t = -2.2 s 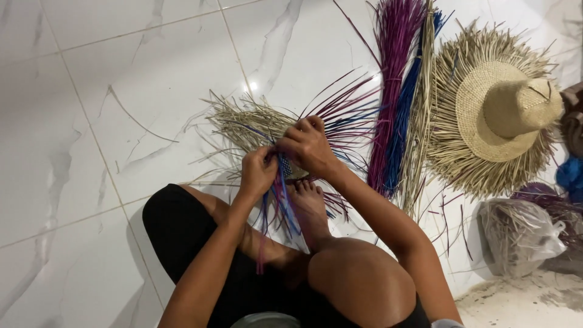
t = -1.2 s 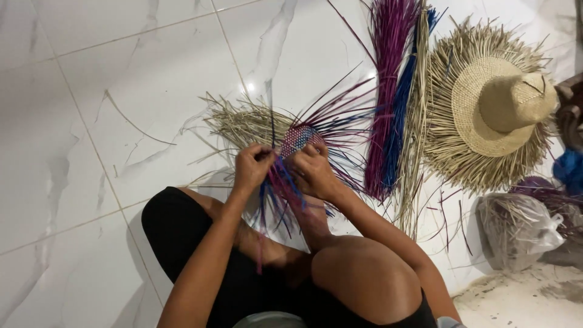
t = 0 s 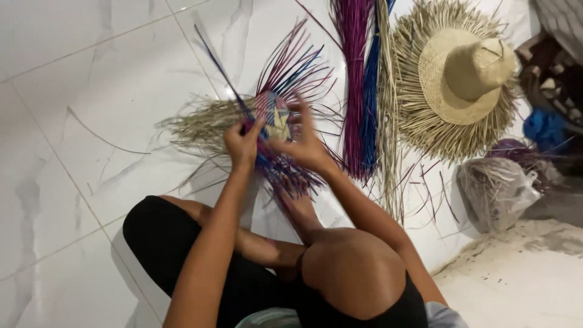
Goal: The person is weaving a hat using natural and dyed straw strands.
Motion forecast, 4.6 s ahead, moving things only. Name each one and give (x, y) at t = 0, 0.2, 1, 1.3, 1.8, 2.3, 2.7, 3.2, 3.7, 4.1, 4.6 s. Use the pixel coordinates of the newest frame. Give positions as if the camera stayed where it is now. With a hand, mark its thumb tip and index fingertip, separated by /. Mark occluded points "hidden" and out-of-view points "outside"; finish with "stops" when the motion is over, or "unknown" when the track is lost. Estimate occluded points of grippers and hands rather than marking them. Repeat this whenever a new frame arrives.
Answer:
partly woven purple, blue and natural straw hat: (271, 123) (270, 112) (282, 119) (282, 121) (285, 113) (281, 110) (285, 102) (272, 128) (273, 125) (270, 123) (271, 130)
left hand: (266, 119)/(257, 130) (259, 103)/(251, 113) (251, 112)/(254, 136) (263, 121)/(256, 123) (270, 129)/(265, 124) (271, 122)/(269, 121) (266, 129)/(264, 126) (253, 143)/(257, 150) (262, 133)/(260, 148) (263, 132)/(263, 145) (266, 131)/(264, 145)
right hand: (261, 140)/(294, 90) (250, 160)/(279, 100) (310, 164)/(304, 144) (309, 165)/(311, 132) (281, 136)/(284, 131) (277, 161)/(290, 138) (291, 149)/(293, 138) (292, 167)/(295, 162) (262, 137)/(259, 133) (253, 137)/(245, 133) (240, 163)/(231, 155)

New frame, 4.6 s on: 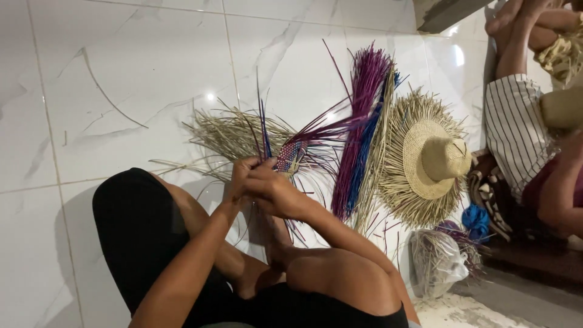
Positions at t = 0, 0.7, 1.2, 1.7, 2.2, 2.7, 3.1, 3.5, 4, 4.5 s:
left hand: (275, 163)/(266, 175) (281, 163)/(274, 174) (265, 177)/(249, 171) (274, 173)/(263, 178) (275, 179)/(268, 185) (268, 180)/(254, 186) (258, 178)/(256, 176) (259, 170)/(257, 166) stops
right hand: (254, 184)/(248, 173) (276, 179)/(277, 179) (274, 178)/(273, 180) (273, 180)/(273, 179) (274, 189)/(275, 187) (277, 177)/(278, 178) (277, 172)/(278, 174) (274, 169)/(275, 171) (277, 167)/(274, 167) (253, 165)/(262, 158)

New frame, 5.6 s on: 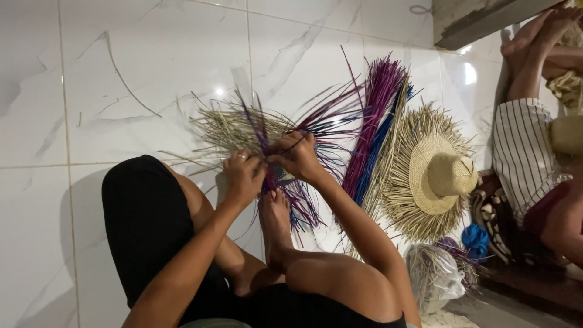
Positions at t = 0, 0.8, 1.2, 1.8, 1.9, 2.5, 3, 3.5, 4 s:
left hand: (265, 165)/(260, 167) (266, 164)/(265, 162) (266, 162)/(265, 163) (268, 163)/(266, 163) (269, 163)/(270, 164) (270, 166)/(266, 166) (271, 165)/(271, 169) (280, 166)/(278, 173) (275, 165)/(265, 175)
right hand: (265, 161)/(272, 154) (273, 162)/(278, 167) (275, 162)/(277, 167) (269, 160)/(283, 158) (266, 157)/(277, 154) (270, 162)/(277, 160) (281, 169)/(281, 170) (285, 163)/(284, 167) (280, 148)/(283, 150)

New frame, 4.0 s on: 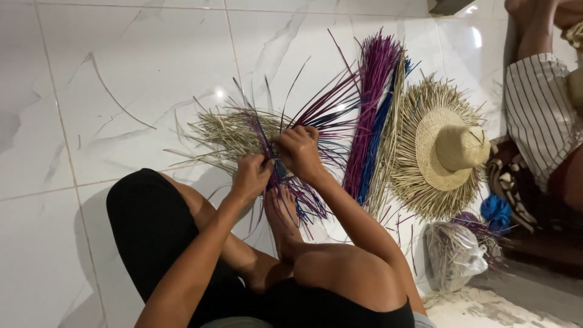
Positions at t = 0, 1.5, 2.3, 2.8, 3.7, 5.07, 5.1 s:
partly woven purple, blue and natural straw hat: (291, 155) (291, 148) (295, 155) (294, 155) (303, 162) (299, 156) (298, 156)
left hand: (271, 160)/(262, 172) (266, 160)/(262, 160) (270, 168)/(267, 168) (277, 168)/(265, 166) (273, 178)/(267, 178) (268, 177)/(260, 169) (267, 177)/(259, 169)
right hand: (273, 143)/(276, 144) (291, 162)/(285, 162) (283, 153)/(285, 152) (276, 163)/(279, 161) (257, 187)/(249, 197) (280, 170)/(276, 176) (280, 170)/(276, 175)

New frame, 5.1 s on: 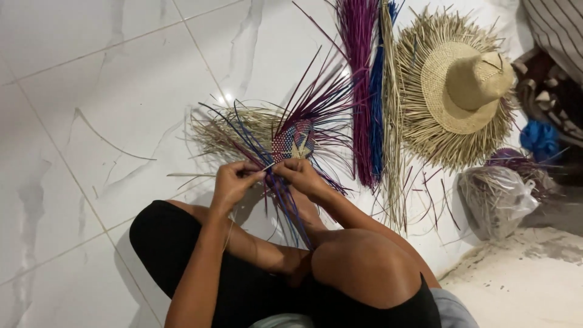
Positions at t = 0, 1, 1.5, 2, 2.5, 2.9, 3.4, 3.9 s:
left hand: (265, 177)/(258, 170) (259, 168)/(258, 164) (257, 166)/(258, 166) (258, 167)/(258, 165) (260, 163)/(258, 163) stops
right hand: (273, 169)/(272, 174) (274, 169)/(265, 162) (255, 160)/(265, 152) (257, 158)/(265, 155) (258, 156)/(262, 148) (258, 157)/(266, 153) (257, 155)/(268, 149) (262, 156)/(268, 153)

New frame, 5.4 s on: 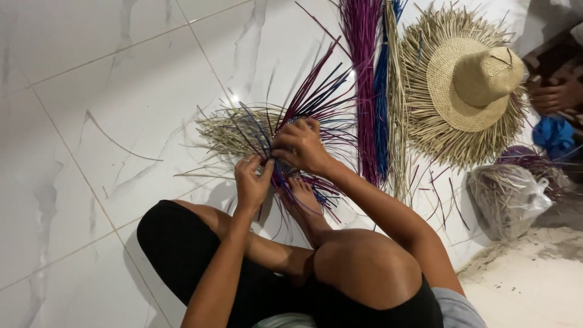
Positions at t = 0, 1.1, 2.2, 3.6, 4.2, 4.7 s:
left hand: (273, 161)/(270, 162) (276, 162)/(276, 163) (279, 162)/(275, 165) (272, 173)/(269, 169) (272, 170)/(269, 165) (268, 167)/(269, 164)
right hand: (270, 154)/(275, 147) (275, 159)/(280, 156) (282, 159)/(280, 156) (286, 169)/(286, 176) (286, 169)/(285, 173) (283, 161)/(279, 159)

